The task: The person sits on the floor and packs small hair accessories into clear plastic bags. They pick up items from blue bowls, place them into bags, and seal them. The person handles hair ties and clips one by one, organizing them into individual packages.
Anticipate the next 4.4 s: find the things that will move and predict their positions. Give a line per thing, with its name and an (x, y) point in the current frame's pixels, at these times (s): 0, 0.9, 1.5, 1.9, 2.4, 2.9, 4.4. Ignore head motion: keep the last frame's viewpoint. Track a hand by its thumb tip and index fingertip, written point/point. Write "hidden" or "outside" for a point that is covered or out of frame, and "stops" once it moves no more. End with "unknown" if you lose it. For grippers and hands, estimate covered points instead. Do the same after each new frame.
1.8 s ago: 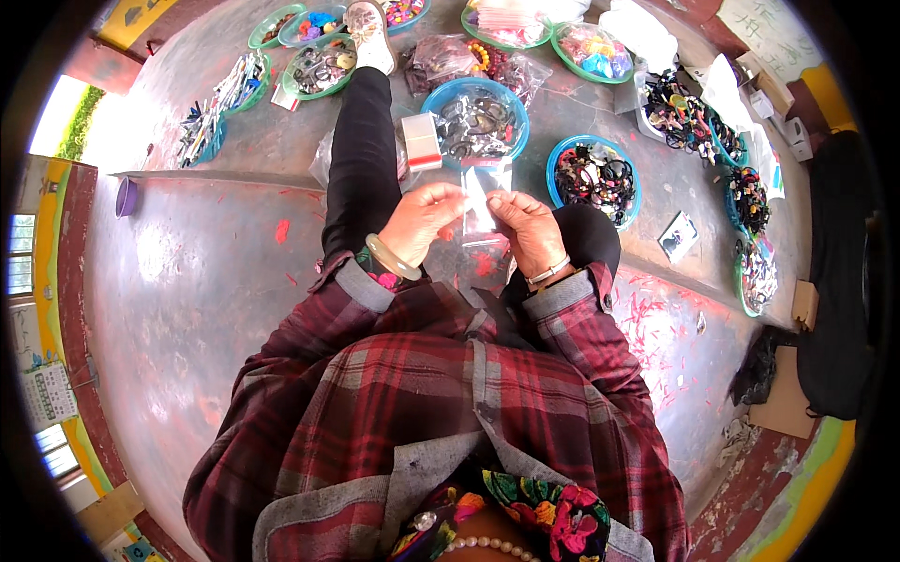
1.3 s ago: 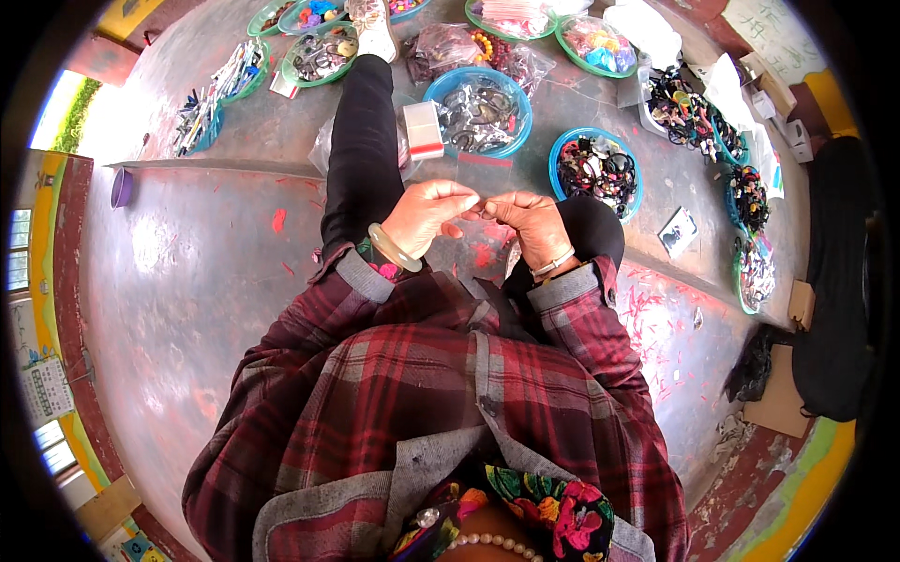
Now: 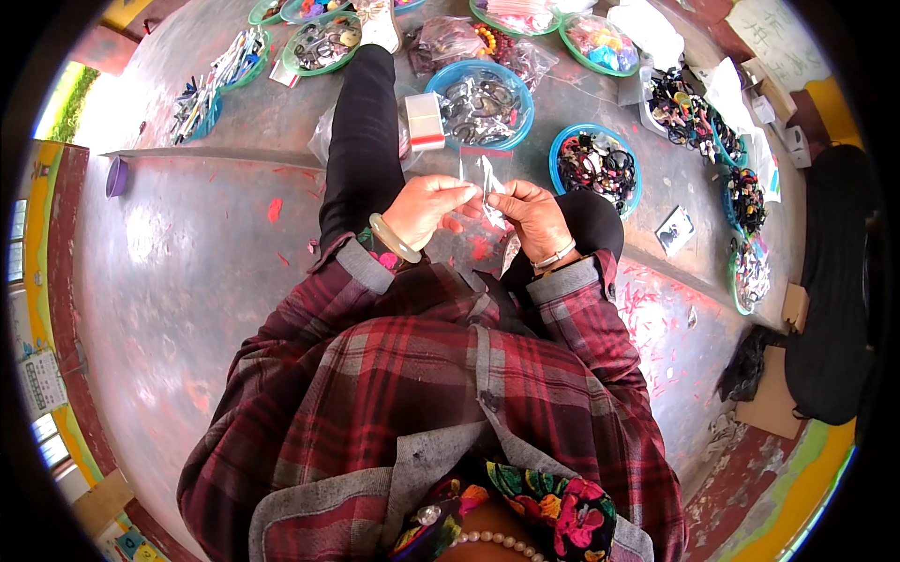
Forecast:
small clear zip bag with red strip: (485, 188) (486, 188) (485, 189) (462, 178) (473, 178) (468, 168) (477, 188)

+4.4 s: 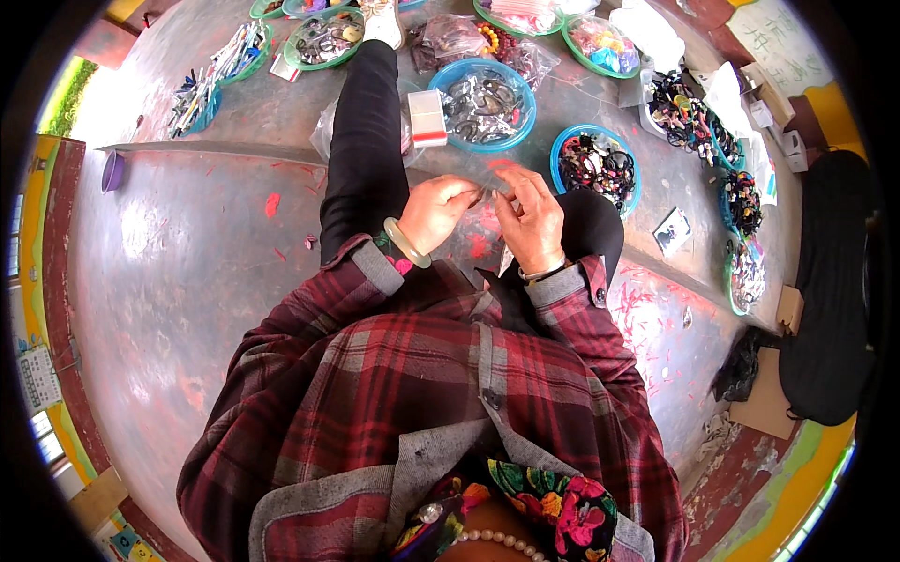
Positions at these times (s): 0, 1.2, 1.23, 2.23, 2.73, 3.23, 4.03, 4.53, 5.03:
small clear zip bag with red strip: (482, 185) (476, 197) (476, 197) (480, 200) (477, 198) (470, 197) (473, 205) (465, 192) (456, 182)
left hand: (471, 195)/(477, 190) (457, 182)/(467, 180) (457, 182)/(468, 180) (464, 187)/(483, 179) (464, 187)/(481, 176) (452, 176)/(470, 177) (472, 195)/(482, 191) (453, 173)/(460, 171) (439, 172)/(449, 172)
right hand: (500, 197)/(501, 176) (502, 194)/(489, 192) (503, 193)/(488, 191) (509, 190)/(490, 196) (507, 191)/(485, 191) (501, 199)/(485, 190) (483, 218)/(482, 215) (490, 209)/(486, 184) (623, 193)/(627, 191)

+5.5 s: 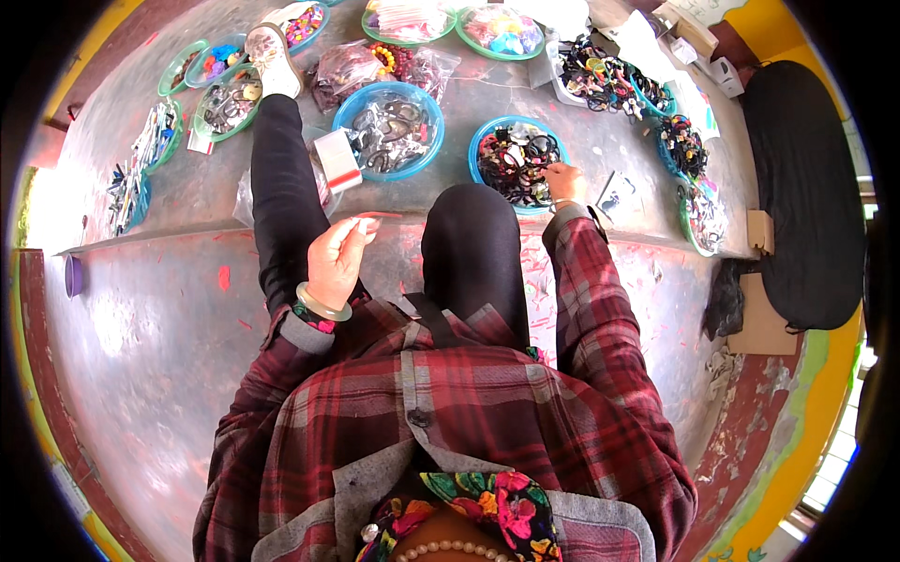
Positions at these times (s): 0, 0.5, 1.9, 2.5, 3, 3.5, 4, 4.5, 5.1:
small clear zip bag with red strip: (377, 230) (381, 235) (403, 252) (403, 250) (395, 263) (388, 266) (395, 266) (403, 266) (404, 268)
black hair tie with beads: hidden (553, 164) (403, 234) (413, 217) (413, 253) (399, 253) (405, 242) stops
left hand: (364, 225)/(370, 222) (369, 229)/(376, 225) (387, 242)/(400, 244) (386, 241)/(398, 240) (377, 250)/(379, 237) (371, 244)/(372, 232) (372, 240)/(373, 228) (386, 249)/(386, 240) (385, 252)/(388, 241)
right hand: (544, 169)/(550, 169) (570, 157)/(566, 155) (424, 239)/(406, 219) (430, 226)/(419, 216) (427, 259)/(418, 255) (411, 259)/(400, 252) (418, 247)/(404, 243) (420, 240)/(404, 229) (421, 241)/(413, 234)

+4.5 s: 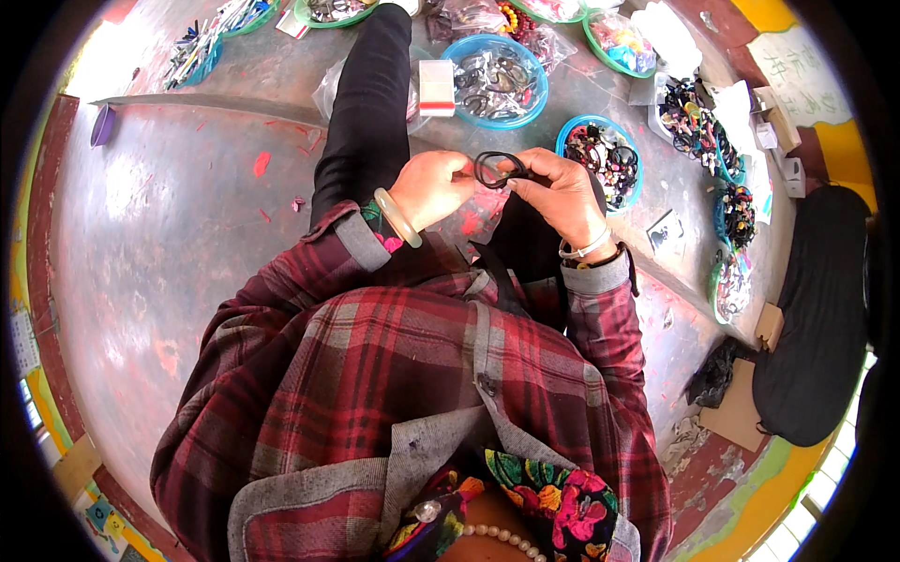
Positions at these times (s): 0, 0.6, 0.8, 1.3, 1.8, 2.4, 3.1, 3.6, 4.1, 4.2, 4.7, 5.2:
small clear zip bag with red strip: (478, 205) (479, 207) (479, 207) (482, 208) (480, 210) (480, 209) (477, 210) (477, 211) (475, 210) (474, 210) (475, 212) (478, 172)
black hair tie with beads: (498, 170) (493, 176) (495, 176) (494, 176) (488, 171) (488, 166) (482, 168) (486, 173) (485, 170) (482, 174) (475, 215) (470, 180)
left hand: (470, 182)/(471, 174) (468, 184)/(472, 176) (473, 185)/(477, 177) (477, 187)/(486, 177) (482, 186)/(493, 178) (476, 182)/(483, 183) (474, 166)/(483, 174) (481, 164)/(495, 169) (476, 162)/(490, 163) (477, 165)/(491, 167) (484, 176)/(497, 184) (459, 146)/(477, 150)
right hand: (514, 185)/(505, 167) (515, 186)/(510, 177) (510, 185)/(506, 174) (511, 183)/(503, 170) (507, 185)/(503, 174) (507, 181)/(506, 158) (511, 174)/(504, 140) (515, 192)/(495, 146) (513, 189)/(498, 143) (509, 192)/(491, 146) (500, 209)/(472, 152) (514, 166)/(515, 150)

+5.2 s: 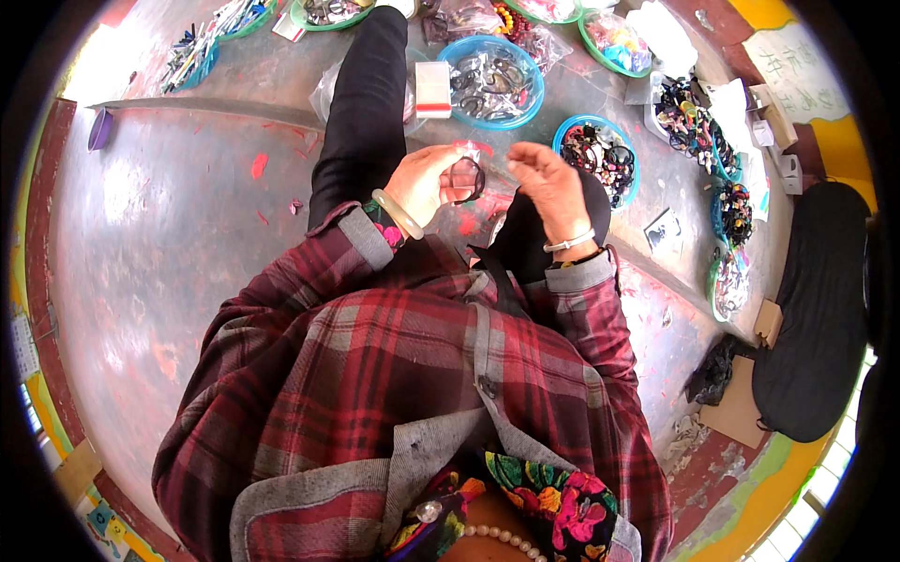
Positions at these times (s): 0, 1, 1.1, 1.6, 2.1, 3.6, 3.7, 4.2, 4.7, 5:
black hair tie with beads: (468, 181) (475, 161) (479, 164) (483, 171) (482, 173) hidden hidden hidden hidden hidden
left hand: (457, 147)/(475, 152) (460, 139)/(473, 142) (462, 140)/(476, 144) (473, 143)/(487, 143) (466, 140)/(482, 141) (475, 174)/(486, 170) (474, 174)/(485, 169) (471, 175)/(484, 167) (475, 170)/(481, 162) (470, 180)/(479, 176)
right hand: (512, 168)/(512, 151) (508, 143)/(502, 144) (509, 146)/(504, 145) (504, 151)/(495, 149) (506, 150)/(501, 153) (491, 170)/(493, 164) (491, 170)/(493, 164) (491, 169)/(493, 163) (490, 167)/(493, 161) (484, 177)/(487, 173)

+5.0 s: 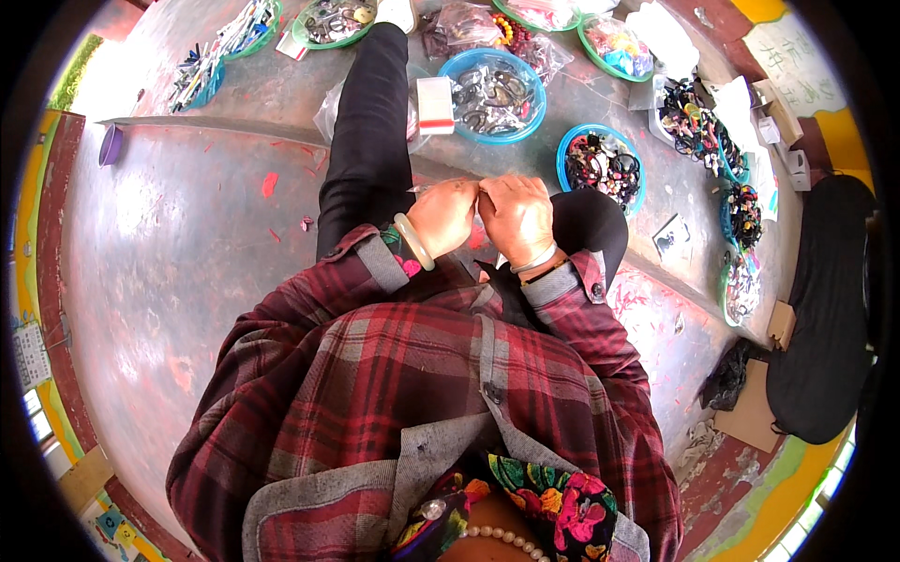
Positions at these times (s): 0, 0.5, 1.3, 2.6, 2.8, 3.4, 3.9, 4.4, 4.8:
small clear zip bag with red strip: hidden hidden (486, 198) (468, 201) (472, 201) (469, 199) (489, 195) (498, 198) (491, 202)
black hair tie with beads: hidden hidden (475, 197) (465, 206) (468, 208) (465, 206) (483, 198) (495, 203) (488, 206)
left hand: (472, 197)/(480, 193) (473, 198)/(479, 189) (475, 180)/(488, 179) (461, 178)/(476, 180) (463, 177)/(479, 181) (459, 176)/(475, 179) (462, 161)/(486, 164) (477, 172)/(489, 168) (478, 177)/(491, 178)
right hand: (486, 194)/(488, 190) (488, 193)/(491, 192) (501, 175)/(500, 176) (636, 284)/(634, 271) (604, 326)/(607, 317) (630, 280)/(628, 266) (521, 185)/(520, 171) (515, 181)/(511, 184) (505, 192)/(501, 184)

